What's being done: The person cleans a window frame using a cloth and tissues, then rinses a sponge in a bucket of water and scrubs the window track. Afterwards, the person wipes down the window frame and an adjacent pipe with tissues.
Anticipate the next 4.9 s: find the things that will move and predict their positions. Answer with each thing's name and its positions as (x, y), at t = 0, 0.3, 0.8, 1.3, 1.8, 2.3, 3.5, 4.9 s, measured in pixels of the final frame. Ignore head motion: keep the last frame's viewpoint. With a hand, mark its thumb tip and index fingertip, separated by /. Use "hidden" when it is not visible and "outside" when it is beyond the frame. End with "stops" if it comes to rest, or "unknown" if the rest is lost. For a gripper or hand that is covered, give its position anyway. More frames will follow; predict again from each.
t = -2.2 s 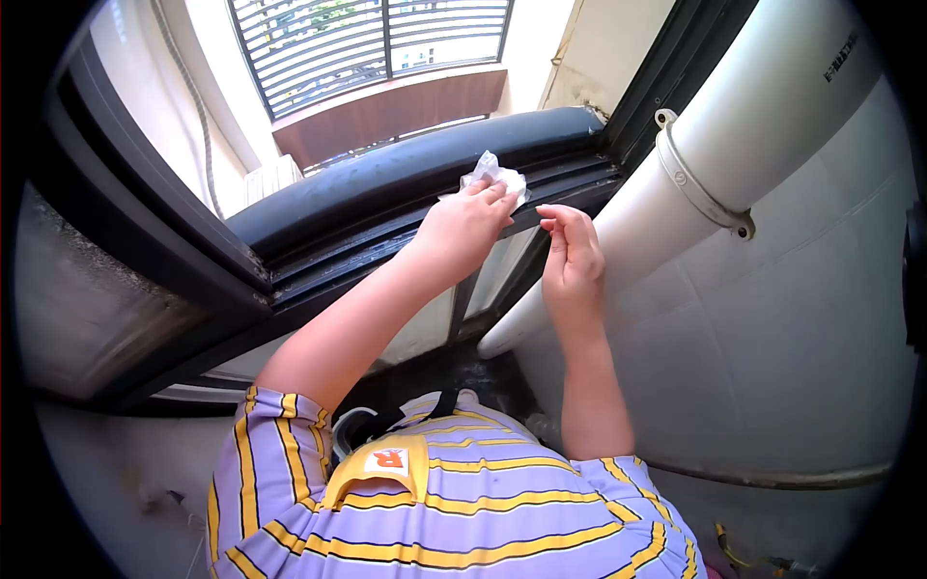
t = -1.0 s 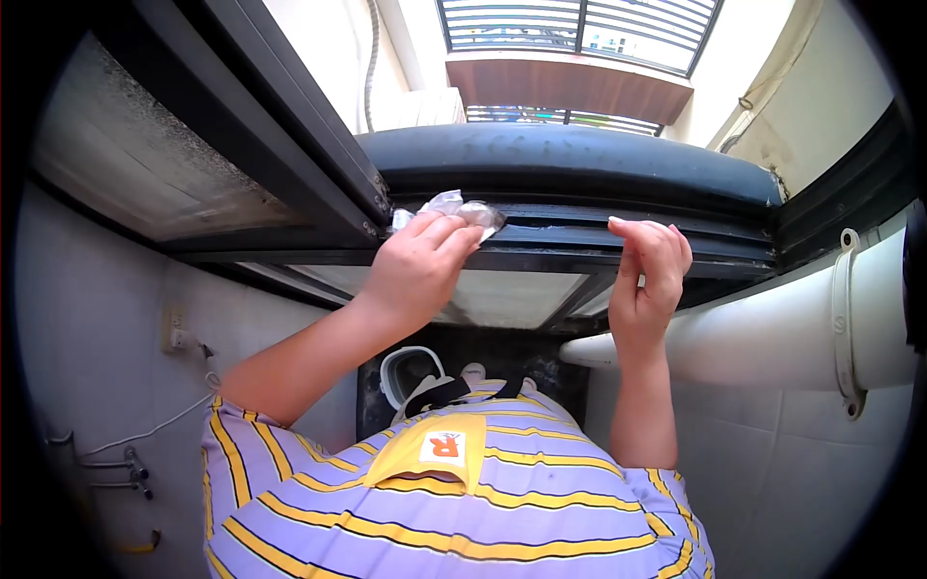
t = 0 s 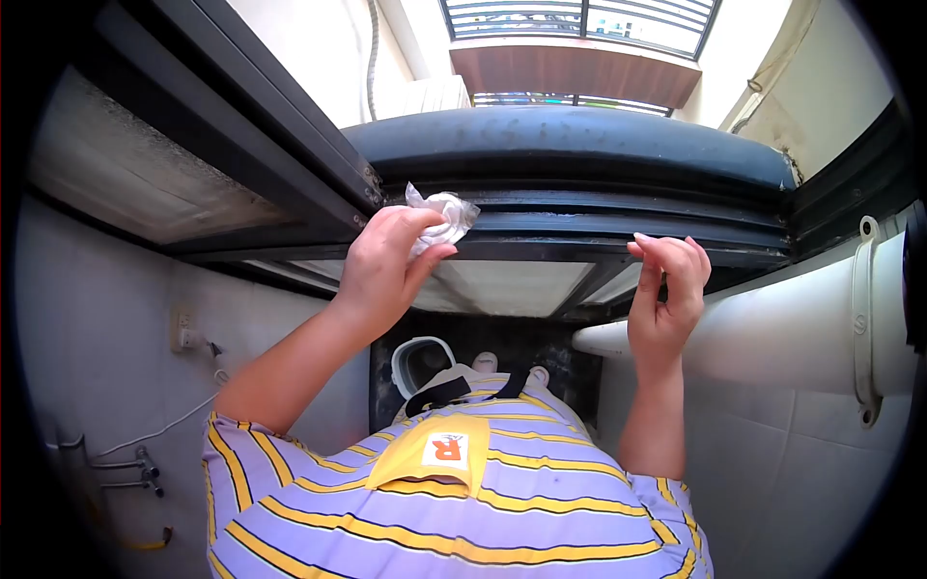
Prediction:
crumpled white tissue: (443, 217) (420, 228) (491, 223) (718, 233) (736, 243) (754, 252) (773, 225) (824, 308)
left hand: (448, 248)/(441, 222) (408, 261)/(417, 236) (481, 247)/(482, 237) (702, 251)/(693, 245) (790, 255)/(783, 252) (744, 265)/(726, 247) (796, 220)/(762, 209) (635, 316)/(663, 301)
right hand: (647, 254)/(637, 241) (615, 247)/(603, 236) (636, 240)/(630, 231) (743, 350)/(744, 341) (748, 400)/(751, 391) (734, 402)/(735, 392) (749, 373)/(762, 358) (810, 359)/(811, 316)

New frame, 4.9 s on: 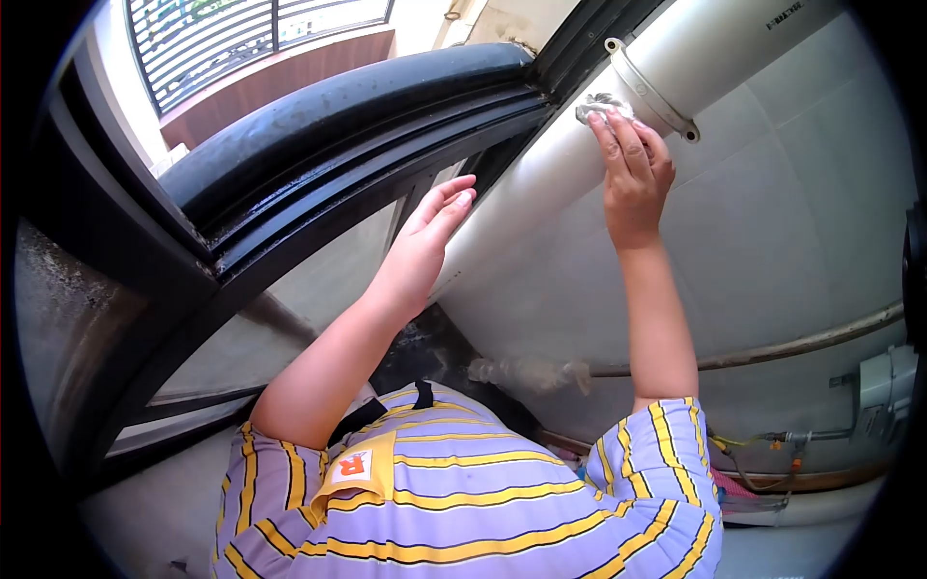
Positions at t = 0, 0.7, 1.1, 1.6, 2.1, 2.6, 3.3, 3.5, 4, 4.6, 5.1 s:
crumpled white tissue: (603, 109) (553, 117) (481, 233) (548, 201) (511, 237) (691, 122) (632, 99) (671, 137) (738, 132) (707, 164) (693, 148)
left hand: (464, 194)/(474, 180) (432, 223)/(446, 219) (445, 255)/(455, 254) (458, 290)/(465, 288) (473, 288)/(477, 286) (565, 243)/(564, 187) (594, 187)/(563, 97) (589, 192)/(562, 97) (596, 194)/(570, 95) stops
right hand: (615, 145)/(596, 118) (567, 157)/(543, 122) (504, 247)/(478, 234) (557, 217)/(546, 213) (532, 249)/(514, 239) (691, 166)/(697, 138) (633, 143)/(623, 110) (676, 164)/(675, 137) (707, 126)/(692, 117) (725, 160)/(712, 147) (678, 162)/(700, 136)

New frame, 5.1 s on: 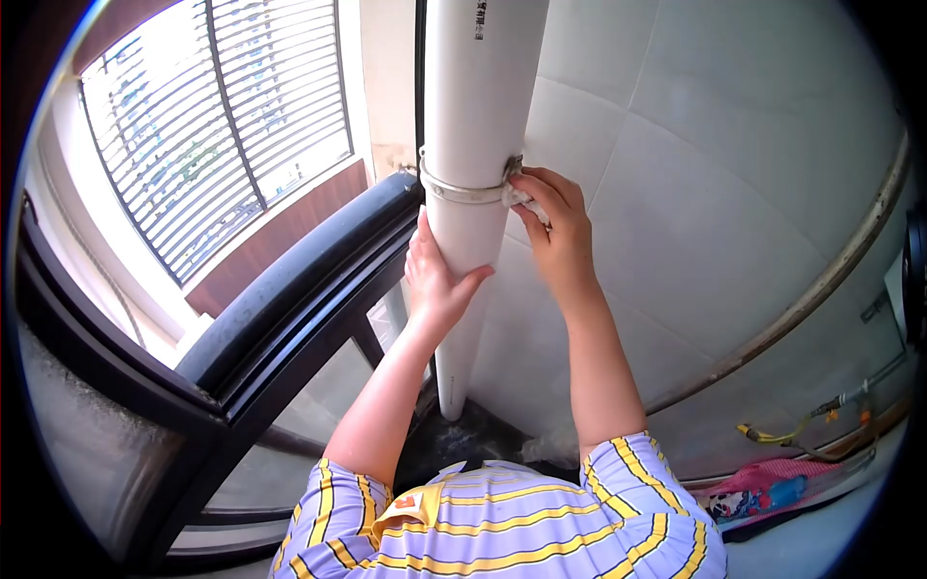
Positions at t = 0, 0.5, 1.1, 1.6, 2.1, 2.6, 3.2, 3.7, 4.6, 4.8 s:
crumpled white tissue: (520, 190) (560, 214) (519, 184) (520, 150) (524, 116) (524, 162) (522, 155) (512, 132) (523, 124) (518, 159)
left hand: (487, 271)/(417, 210) (487, 273)/(418, 209) (487, 271)/(422, 206) (482, 273)/(420, 205) (487, 272)/(424, 205) (484, 272)/(417, 206) (487, 272)/(422, 204) (480, 272)/(418, 206) (503, 286)/(509, 277) (507, 290)/(517, 282)
right hand: (519, 210)/(514, 177) (589, 225)/(567, 197) (513, 199)/(520, 177) (530, 170)/(516, 156) (532, 141)/(525, 124) (537, 187)/(525, 160) (523, 187)/(519, 156) (519, 160)/(509, 133) (527, 138)/(511, 117) (515, 146)/(508, 146)

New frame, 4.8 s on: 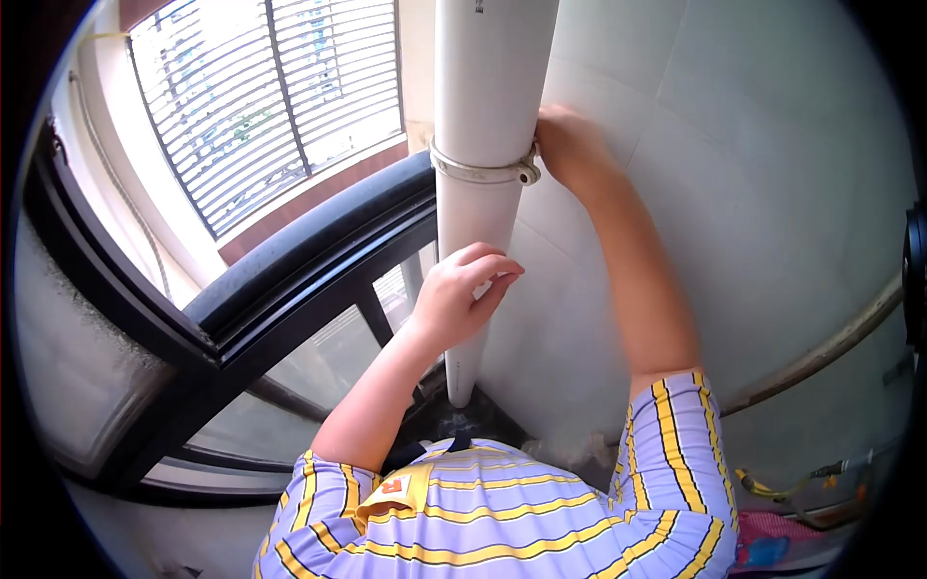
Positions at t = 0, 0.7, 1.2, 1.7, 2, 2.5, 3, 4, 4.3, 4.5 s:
crumpled white tissue: (533, 144) (487, 286) (409, 222) (449, 111) (450, 118) (424, 118) (421, 124) (427, 145) (519, 177) (532, 209)
left hand: (505, 277)/(516, 271) (441, 250)/(487, 271) (406, 224)/(423, 203) (438, 110)/(456, 100) (445, 125)/(453, 114) (416, 135)/(422, 113) (416, 155)/(425, 136) (424, 169)/(422, 160) (516, 232)/(519, 218) (515, 252)/(524, 235)
right hand: (535, 132)/(529, 131) (492, 280)/(501, 261) (426, 265)/(427, 248) (462, 257)/(454, 252) (464, 259)/(455, 254) (454, 260)/(451, 254) (446, 263)/(454, 254) (442, 275)/(445, 263) (453, 298)/(460, 266) (507, 303)/(508, 273)

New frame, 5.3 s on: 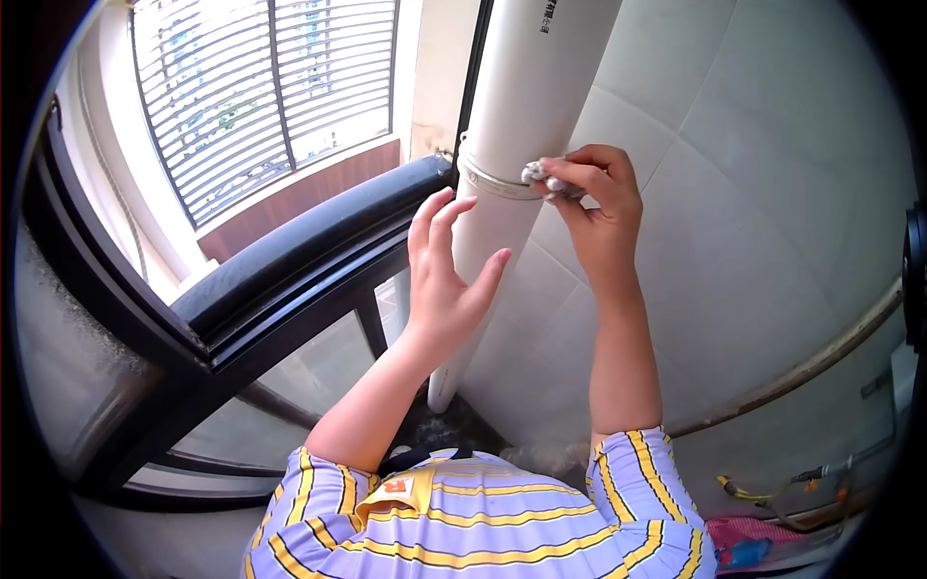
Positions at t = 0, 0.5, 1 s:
crumpled white tissue: (550, 178) (598, 157) (577, 153)
left hand: (503, 257)/(469, 196) (514, 225)/(483, 151) (518, 226)/(487, 152)
right hand: (541, 196)/(542, 168) (597, 164)/(596, 145) (577, 161)/(576, 140)

